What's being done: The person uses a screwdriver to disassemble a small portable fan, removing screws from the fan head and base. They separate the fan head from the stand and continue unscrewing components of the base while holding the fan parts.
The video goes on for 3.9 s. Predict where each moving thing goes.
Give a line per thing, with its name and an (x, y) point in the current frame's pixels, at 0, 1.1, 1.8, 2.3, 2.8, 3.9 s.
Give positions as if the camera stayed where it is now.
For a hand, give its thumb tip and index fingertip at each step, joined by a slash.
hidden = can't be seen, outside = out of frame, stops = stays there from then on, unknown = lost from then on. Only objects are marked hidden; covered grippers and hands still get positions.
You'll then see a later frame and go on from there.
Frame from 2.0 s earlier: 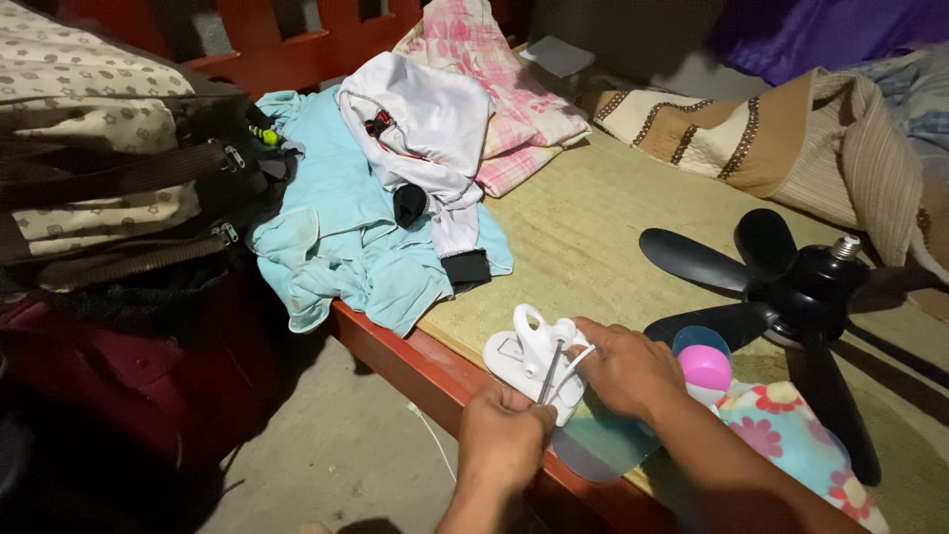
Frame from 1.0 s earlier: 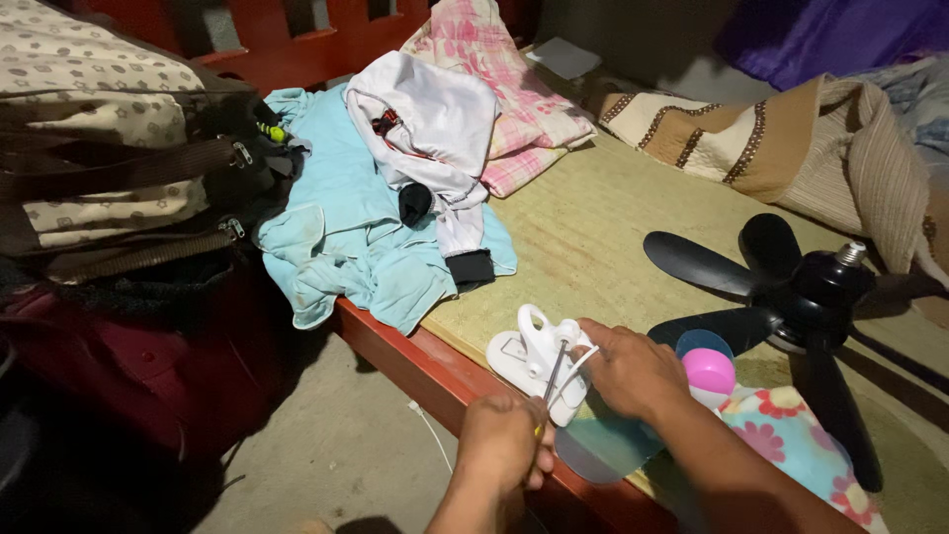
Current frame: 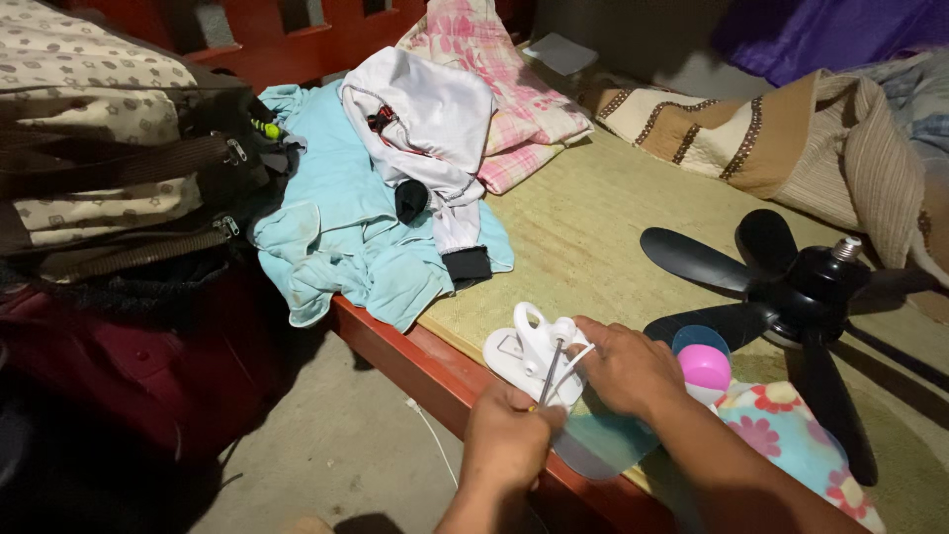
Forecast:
left hand: (555, 408)/(545, 419) (540, 396)/(547, 410) (543, 407)/(539, 411) (544, 406)/(543, 412) (546, 406)/(539, 419) (542, 397)/(531, 415)

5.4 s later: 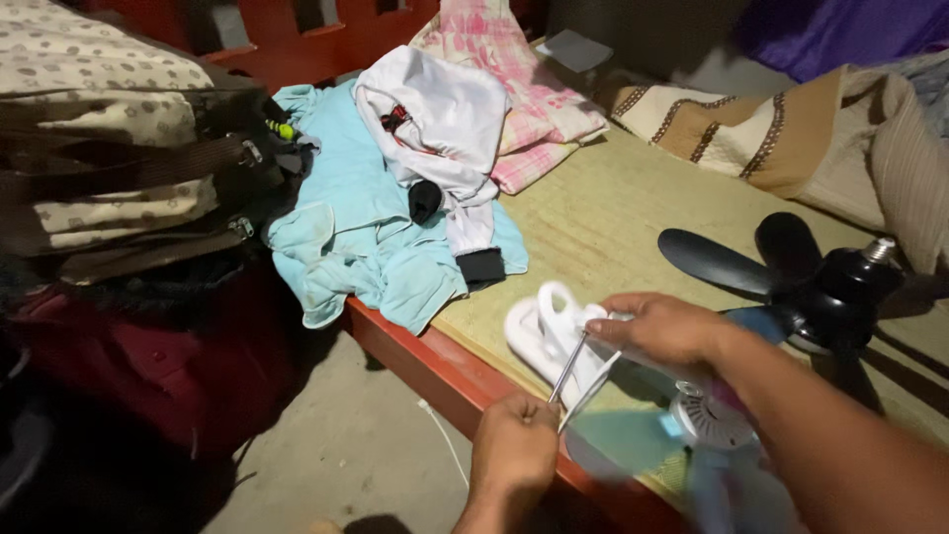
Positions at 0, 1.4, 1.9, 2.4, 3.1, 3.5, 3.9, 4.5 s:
yellow-handled screwdriver: (559, 387) (572, 394) (566, 421) (572, 413) (513, 369) (543, 364) (577, 402) (577, 386)
white clip fan with blue blades: (593, 365) (630, 370) (608, 401) (612, 397) (614, 395) (618, 378) (620, 391) (624, 384)
left hand: (552, 406)/(551, 429) (565, 419)/(542, 394) (561, 418)/(561, 433) (564, 410)/(561, 432) (544, 386)/(513, 382) (561, 366)/(537, 371) (576, 424)/(555, 418) (571, 408)/(564, 391)
right hand: (587, 330)/(589, 327) (631, 320)/(621, 332) (608, 357)/(598, 378) (617, 372)/(613, 365) (619, 386)/(612, 366) (634, 367)/(626, 354) (627, 374)/(617, 363) (632, 361)/(639, 334)

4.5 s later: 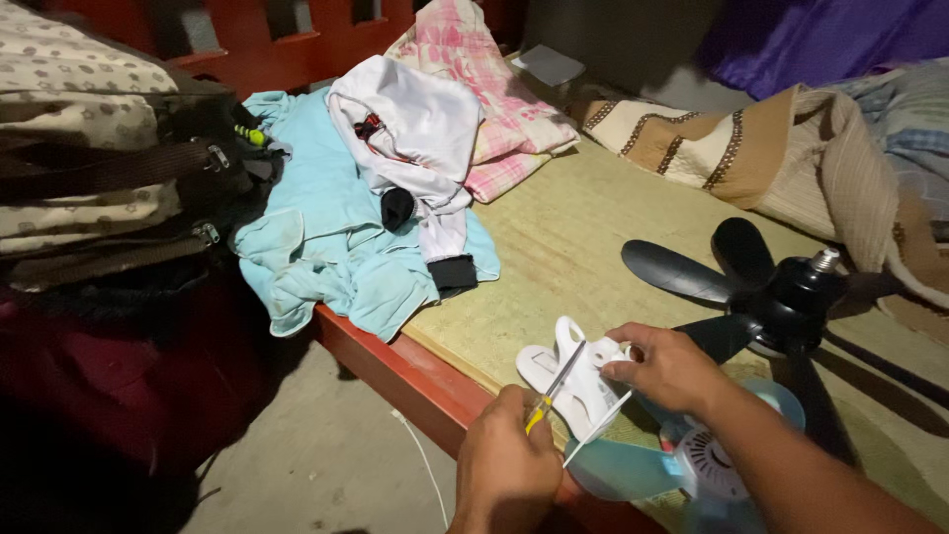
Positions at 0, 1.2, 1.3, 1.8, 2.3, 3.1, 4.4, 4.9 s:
left hand: (539, 423)/(534, 406) (546, 436)/(538, 424) (545, 432)/(535, 417) (547, 408)/(540, 429) (551, 411)/(546, 438) (549, 422)/(528, 407) (552, 424)/(533, 413) (544, 424)/(528, 421)
right hand: (603, 374)/(610, 346) (605, 372)/(605, 350) (605, 371)/(604, 350) (605, 375)/(603, 355) (603, 377)/(601, 357) stops

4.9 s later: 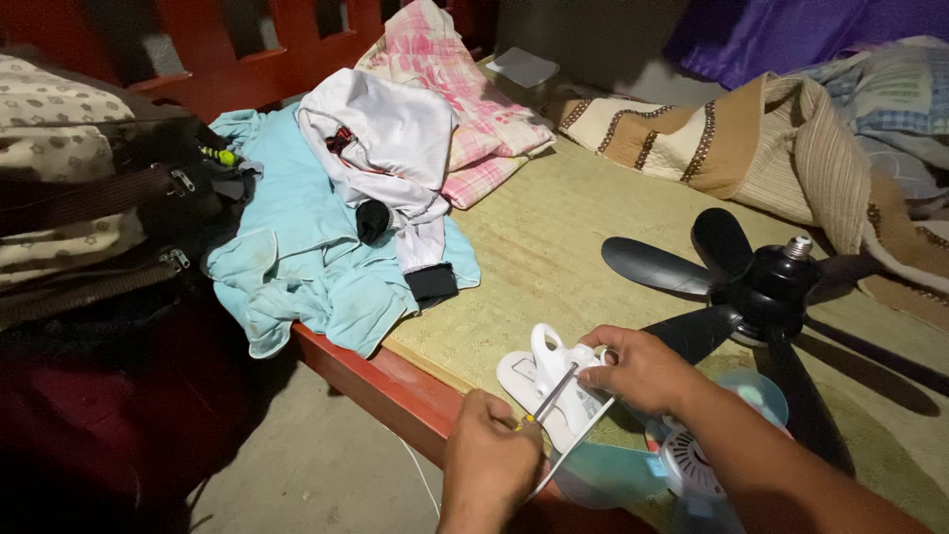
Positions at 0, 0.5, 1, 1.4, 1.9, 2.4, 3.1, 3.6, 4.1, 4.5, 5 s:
yellow-handled screwdriver: (537, 414) (538, 412) (534, 412) (537, 414) (538, 417) (541, 420) (543, 421) (551, 395) (664, 349) (873, 459) outside
white clip fan with blue blades: (581, 402) (583, 400) (582, 401) (583, 401) (583, 402) (581, 402) (582, 405) (592, 377) (707, 332) (815, 352) (888, 385)
left hand: (529, 429)/(513, 427) (537, 423)/(521, 428) (532, 419)/(523, 430) (540, 419)/(512, 410) (540, 424)/(522, 424) (534, 429)/(528, 441) (542, 430)/(525, 437) (542, 415)/(535, 417) (637, 381)/(614, 365) (866, 528)/(733, 490) outside/(850, 532)
right hand: (583, 381)/(581, 360) (584, 380)/(581, 359) (582, 380)/(581, 360) (584, 382)/(583, 361) (582, 382)/(581, 360) (582, 383)/(581, 360) (583, 384)/(579, 363) (597, 355)/(594, 328) (730, 295)/(726, 248) (864, 315)/(858, 233) (942, 340)/(907, 257)

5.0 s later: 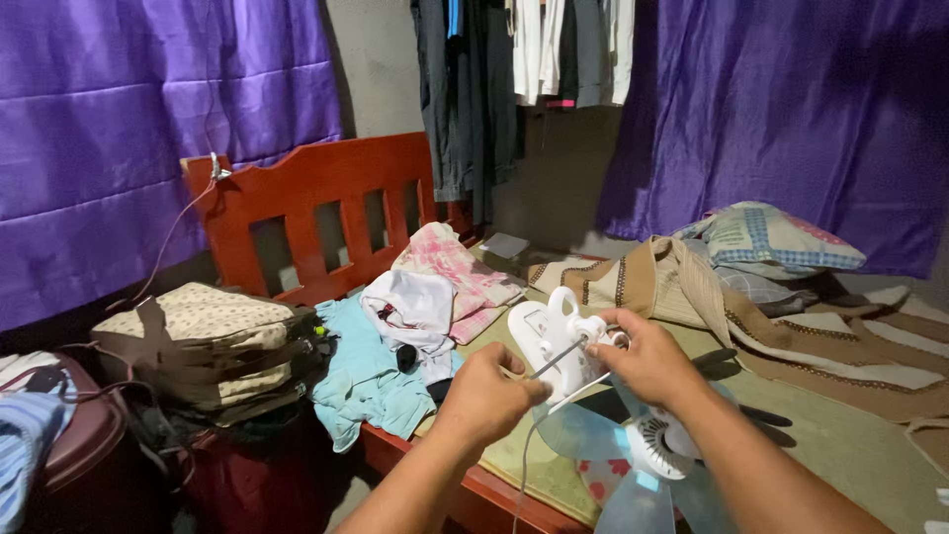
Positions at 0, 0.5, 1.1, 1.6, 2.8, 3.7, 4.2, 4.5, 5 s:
yellow-handled screwdriver: (538, 372) (543, 371) (509, 390) (518, 376) (513, 342) (539, 340) (556, 329) (545, 328) (544, 320)
white clip fan with blue blades: (587, 369) (588, 372) (564, 373) (560, 371) (562, 345) (594, 338) (608, 328) stops
left hand: (539, 382)/(517, 384) (540, 386)/(526, 388) (515, 399)/(511, 403) (517, 390)/(511, 388) (495, 363)/(496, 358) (526, 354)/(510, 345) (535, 336)/(529, 334) (541, 347)/(517, 333) (533, 335)/(512, 323)
right hand: (590, 350)/(588, 326) (589, 355)/(594, 339) (568, 368)/(569, 349) (563, 361)/(569, 348) (569, 337)/(574, 320) (600, 328)/(607, 311) (617, 313)/(623, 298) stops

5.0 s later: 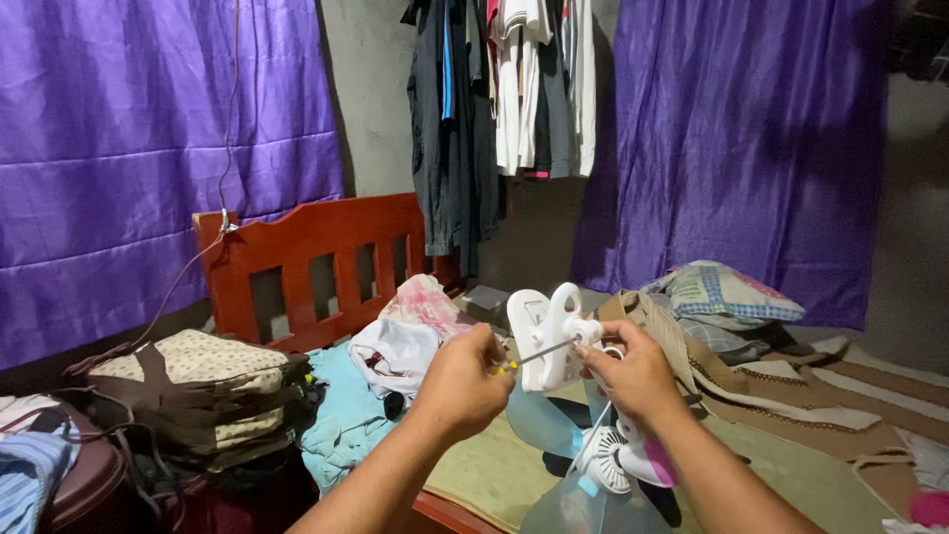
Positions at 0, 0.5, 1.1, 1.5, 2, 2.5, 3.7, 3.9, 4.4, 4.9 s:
yellow-handled screwdriver: (522, 360) (524, 361) (526, 353) (524, 352) (526, 350) (525, 358) (515, 370) (511, 371) (459, 302) (472, 281)
white clip fan with blue blades: (572, 368) (572, 369) (576, 364) (578, 362) (576, 359) (573, 358) (566, 349) (561, 350) (539, 352) (535, 357)
left hand: (513, 374)/(494, 363) (516, 366)/(499, 362) (511, 347)/(498, 352) (510, 341)/(496, 350) (510, 354)/(494, 363) (524, 365)/(504, 380) (519, 389)/(503, 388) (513, 384)/(496, 386) (515, 310)/(509, 316) (520, 299)/(489, 303)
right hand: (582, 352)/(588, 337) (580, 353)/(588, 339) (585, 348)/(592, 334) (583, 346)/(592, 332) (583, 343)/(589, 331) (581, 343)/(589, 329) (574, 340)/(580, 322) (570, 340)/(576, 323) (550, 349)/(554, 325) (539, 355)/(544, 331)

